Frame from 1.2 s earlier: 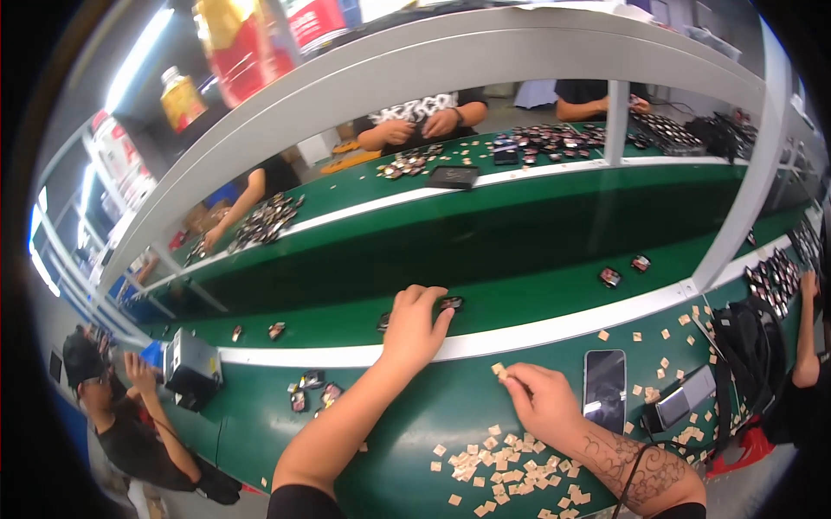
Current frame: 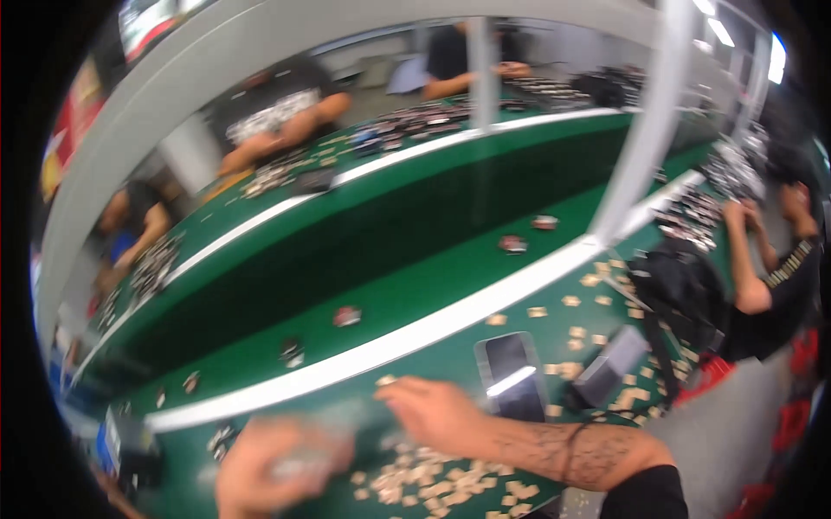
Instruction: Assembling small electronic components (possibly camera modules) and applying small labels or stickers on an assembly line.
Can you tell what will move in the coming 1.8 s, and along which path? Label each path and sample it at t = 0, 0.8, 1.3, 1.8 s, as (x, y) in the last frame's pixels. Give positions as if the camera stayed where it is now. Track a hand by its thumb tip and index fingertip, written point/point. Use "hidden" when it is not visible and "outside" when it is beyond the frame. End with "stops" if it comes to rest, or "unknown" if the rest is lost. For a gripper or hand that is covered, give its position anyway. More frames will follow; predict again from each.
small black electronic module with yellow tab: (292, 352) (302, 352) (388, 421) (411, 418)
small black electronic module: (301, 466) (263, 445) stops
left hand: (330, 486)/(341, 453) (279, 351)/(287, 338) (354, 432)/(361, 400) (380, 447)/(374, 398)
right hand: (391, 407)/(385, 399) (399, 401)/(387, 394) (404, 399)/(385, 384) (411, 429)/(400, 422)

